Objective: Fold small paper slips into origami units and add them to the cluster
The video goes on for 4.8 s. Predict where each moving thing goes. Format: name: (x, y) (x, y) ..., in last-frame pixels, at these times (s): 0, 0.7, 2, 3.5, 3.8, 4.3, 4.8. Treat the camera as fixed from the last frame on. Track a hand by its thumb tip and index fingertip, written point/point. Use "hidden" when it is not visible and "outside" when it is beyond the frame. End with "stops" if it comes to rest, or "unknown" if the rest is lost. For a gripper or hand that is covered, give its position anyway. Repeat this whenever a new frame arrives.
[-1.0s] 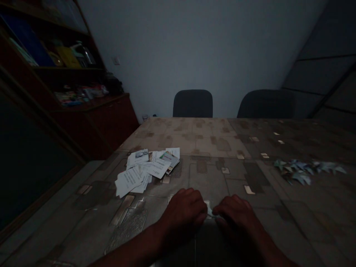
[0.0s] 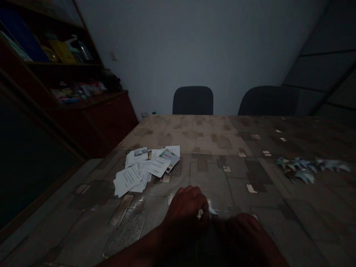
left hand: (201, 210)/(205, 213) (201, 210)/(204, 212) (202, 210)/(204, 213) (201, 210)/(203, 213) (199, 211)/(202, 212) (197, 218)/(210, 212) (196, 217)/(208, 211)
right hand: (223, 230)/(215, 229) (222, 233)/(209, 224) (223, 232)/(212, 218) stops

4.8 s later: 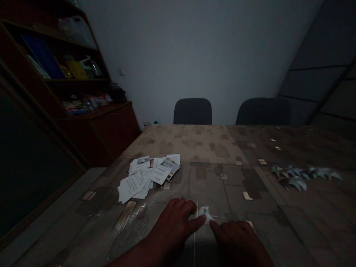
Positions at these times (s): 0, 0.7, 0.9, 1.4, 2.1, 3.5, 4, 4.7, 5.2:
small folded paper slip: (206, 216) (205, 214) (203, 214) (200, 205) (200, 212) (199, 212) (200, 221) (200, 227) (200, 232)
left hand: (195, 224)/(207, 218) (196, 224)/(204, 221) (189, 218)/(200, 218) (202, 209)/(199, 213) (199, 219)/(200, 227) (202, 211)/(197, 211) (194, 219)/(199, 214) (192, 232)/(194, 230) (195, 237)/(196, 232)
right hand: (223, 236)/(211, 226) (217, 217)/(207, 211) (214, 213)/(210, 214) (202, 207)/(207, 214) (203, 212)/(202, 215) (207, 208)/(205, 213) (203, 224)/(205, 226) (199, 227)/(201, 224) (201, 229)/(204, 232)

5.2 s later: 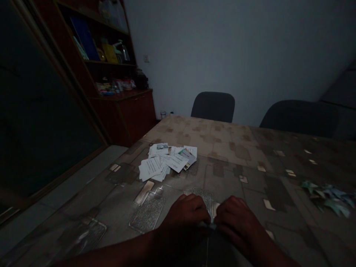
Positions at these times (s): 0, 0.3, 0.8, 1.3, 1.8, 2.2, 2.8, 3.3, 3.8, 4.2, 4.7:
small folded paper slip: (212, 226) (213, 226) (212, 223) (210, 222) (209, 219) (210, 220) (211, 212) (214, 213) stops
left hand: (206, 228)/(208, 225) (206, 227)/(204, 227) (206, 225)/(207, 226) (205, 223)/(206, 223) (204, 231)/(205, 228) (203, 230)/(204, 223) (199, 219)/(204, 218) (206, 216)/(208, 218) (210, 222)/(212, 218) (211, 220)/(212, 220) (211, 216)/(211, 216)
right hand: (215, 224)/(217, 227) (215, 225)/(217, 228) (216, 221)/(216, 226) (218, 219)/(217, 224) (218, 222)/(216, 224) (219, 212)/(221, 222) (221, 223)/(216, 222) (224, 223)/(219, 218) (224, 222)/(219, 217) (224, 221)/(220, 223) (224, 219)/(220, 219)

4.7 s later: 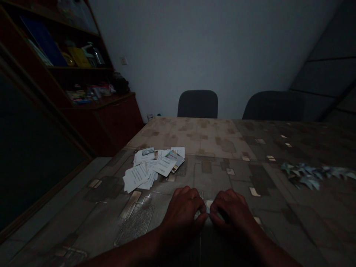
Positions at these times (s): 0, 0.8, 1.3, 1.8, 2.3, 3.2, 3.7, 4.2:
small folded paper slip: (208, 211) (206, 209) (208, 213) (206, 210) (206, 207) (203, 205) stops
left hand: (203, 214)/(203, 215) (201, 221)/(207, 219) (202, 221)/(208, 220) (199, 221)/(206, 219) (197, 212)/(201, 216) (199, 198)/(201, 200) (207, 210)/(199, 211) (201, 201)/(200, 208)
right hand: (216, 214)/(212, 215) (215, 213)/(213, 214) (217, 214)/(215, 215) (212, 213)/(208, 216) (210, 214)/(207, 218) (206, 204)/(210, 212) stops

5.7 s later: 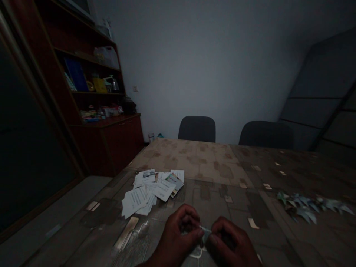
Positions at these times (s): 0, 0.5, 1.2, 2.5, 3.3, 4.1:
left hand: (202, 233)/(197, 224) (206, 235)/(202, 233) (205, 234)/(206, 220) (204, 229)/(202, 227) (206, 225)/(201, 231) (204, 220)/(201, 231)
right hand: (209, 235)/(214, 245) (211, 240)/(208, 240) (210, 240)/(209, 232) (215, 232)/(211, 224) (212, 235)/(208, 232) (211, 234)/(207, 230)

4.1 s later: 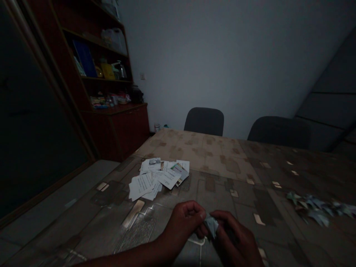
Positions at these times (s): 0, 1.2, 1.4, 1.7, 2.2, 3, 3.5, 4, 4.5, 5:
left hand: (210, 210)/(205, 220) (213, 234)/(212, 221) (213, 231)/(212, 219) (214, 230)/(213, 219) (203, 231)/(211, 211) (207, 228)/(210, 213) (201, 225)/(207, 218) (203, 228)/(208, 225) (201, 231)/(210, 221) (201, 233)/(213, 220)
right hand: (216, 224)/(211, 220) (216, 222)/(216, 227) (216, 223)/(216, 227) (215, 221)/(217, 225) (216, 228)/(214, 229) (219, 229)/(214, 231) stops

